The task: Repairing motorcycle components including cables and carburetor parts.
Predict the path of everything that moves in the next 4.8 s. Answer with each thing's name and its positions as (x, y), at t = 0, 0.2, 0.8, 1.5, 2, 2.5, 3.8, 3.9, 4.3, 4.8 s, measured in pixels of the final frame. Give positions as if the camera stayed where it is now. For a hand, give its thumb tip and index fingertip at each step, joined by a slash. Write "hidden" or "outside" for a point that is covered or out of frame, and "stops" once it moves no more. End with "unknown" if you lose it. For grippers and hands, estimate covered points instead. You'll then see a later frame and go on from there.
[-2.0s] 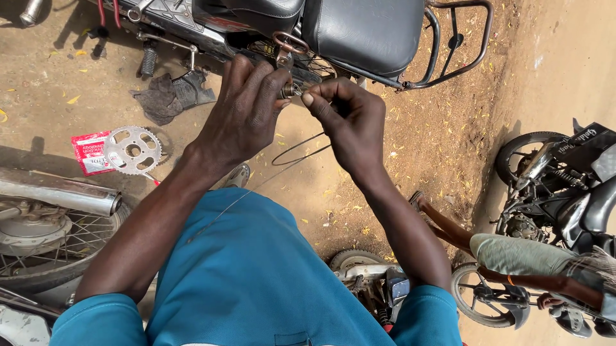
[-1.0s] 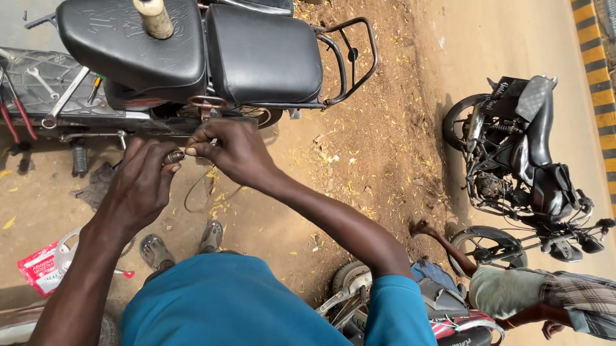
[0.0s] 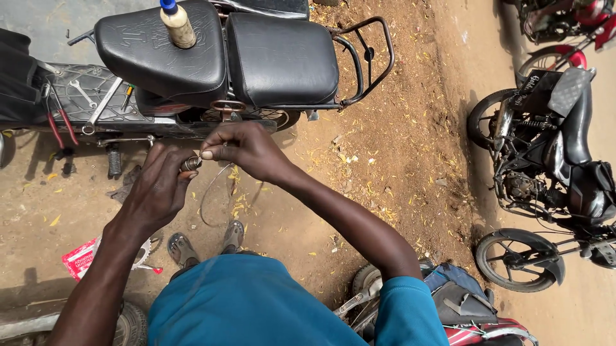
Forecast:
metal spark plug: (191, 163) (152, 143) (163, 161) (179, 172) (186, 169) (191, 169) (198, 163) (198, 165) (203, 166) (207, 168)
thin wire cable with frayed end: (214, 180) (302, 161) (245, 182) (220, 192) (276, 147) (277, 146) (273, 147) (277, 154) (280, 138) (223, 177)
left hand: (190, 173)/(194, 154) (154, 148)/(152, 134) (162, 167)/(176, 144) (198, 172)/(183, 159) (203, 169)/(195, 158) (202, 170)/(193, 152) (201, 167)/(196, 157) (199, 167)/(195, 156) (196, 169)/(197, 160) (197, 173)/(200, 163)
right hand: (205, 160)/(203, 157) (222, 164)/(221, 157) (237, 159)/(236, 153) (209, 177)/(207, 167) (201, 175)/(197, 162) (204, 174)/(198, 163) (206, 166)/(202, 159) (212, 171)/(201, 162) (212, 157)/(210, 153) (218, 159)/(223, 158)

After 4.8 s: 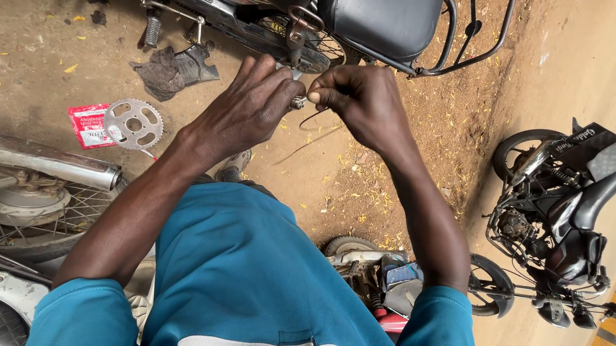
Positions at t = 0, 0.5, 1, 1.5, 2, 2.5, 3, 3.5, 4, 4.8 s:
metal spark plug: (297, 102) (280, 89) (285, 96) (289, 97) (292, 96) (297, 101) (291, 99) (300, 109) (298, 108) (277, 82)
thin wire cable with frayed end: (310, 119) (325, 147) (395, 114) (404, 130) (317, 144) (319, 144) (390, 154) (399, 152) (406, 152) (316, 152)
left hand: (284, 102)/(295, 93) (291, 100)/(296, 84) (301, 108)/(305, 91) (305, 102)/(312, 78) (309, 95)/(317, 70) (315, 97)/(323, 69) (308, 98)/(322, 68) (318, 102)/(328, 75) (314, 105)/(324, 82) (276, 95)/(283, 70)
right hand: (315, 98)/(319, 99) (335, 104)/(336, 101) (312, 116)/(314, 100) (311, 113)/(315, 96) (327, 111)/(333, 96) (332, 111)/(338, 96) (314, 134)/(319, 113) (325, 129)/(334, 112) (323, 134)/(332, 116) (335, 130)/(341, 116)

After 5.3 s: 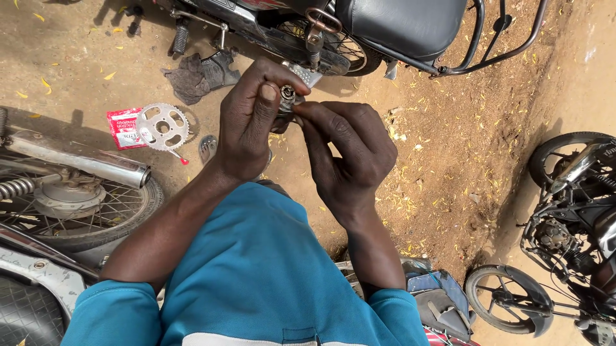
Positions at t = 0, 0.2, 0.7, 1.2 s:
metal spark plug: (287, 95) (281, 95) (290, 93) (301, 102)
thin wire cable with frayed end: (299, 123) (301, 124) (314, 121) (322, 124)
left hand: (272, 88)/(293, 94) (262, 89)/(276, 87) (272, 90)/(287, 90) (286, 98)/(291, 92)
right hand: (298, 119)/(304, 105) (308, 112)/(313, 99) (317, 106)/(321, 98) (325, 104)/(333, 101)

